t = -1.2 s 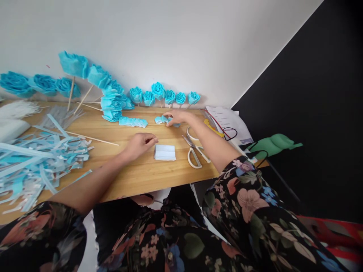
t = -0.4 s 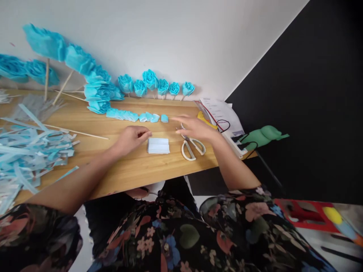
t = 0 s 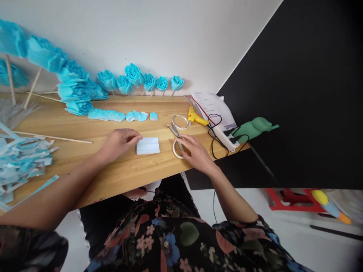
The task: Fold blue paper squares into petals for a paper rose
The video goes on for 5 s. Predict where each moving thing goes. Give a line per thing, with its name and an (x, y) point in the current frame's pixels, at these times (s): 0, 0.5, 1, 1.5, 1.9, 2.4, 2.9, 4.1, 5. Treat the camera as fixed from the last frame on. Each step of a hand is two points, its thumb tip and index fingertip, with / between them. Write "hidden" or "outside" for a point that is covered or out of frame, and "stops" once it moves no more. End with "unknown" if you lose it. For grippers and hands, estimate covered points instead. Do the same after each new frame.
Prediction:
white-handled scissors: (178, 141) (182, 128) (182, 127) (180, 135) (175, 141) stops
thin white tape roll: (180, 122) (180, 122) (180, 122) (180, 122) (179, 122) (173, 109) (177, 118) stops
pale blue paper square: (148, 145) (148, 145) (148, 145) (148, 145) (148, 145) (148, 145) (148, 145) (140, 137) (128, 122)
left hand: (141, 137)/(140, 142) (140, 135)/(138, 141) (140, 136)/(138, 141) (140, 135)/(138, 140) (140, 135)/(137, 140) (140, 134)/(138, 140) (139, 133)/(138, 139) (140, 133)/(138, 138) (132, 121)/(130, 130)
right hand: (183, 150)/(174, 140) (186, 134)/(177, 125) (182, 134)/(178, 127) (182, 143)/(176, 131) (182, 129)/(179, 125) (178, 116)/(176, 116) (152, 141)/(153, 139) (141, 131)/(141, 134) (138, 124)/(137, 124)

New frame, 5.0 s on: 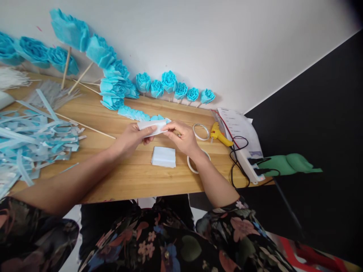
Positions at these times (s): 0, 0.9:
right hand: (163, 131)/(162, 131) (163, 131)/(162, 119)

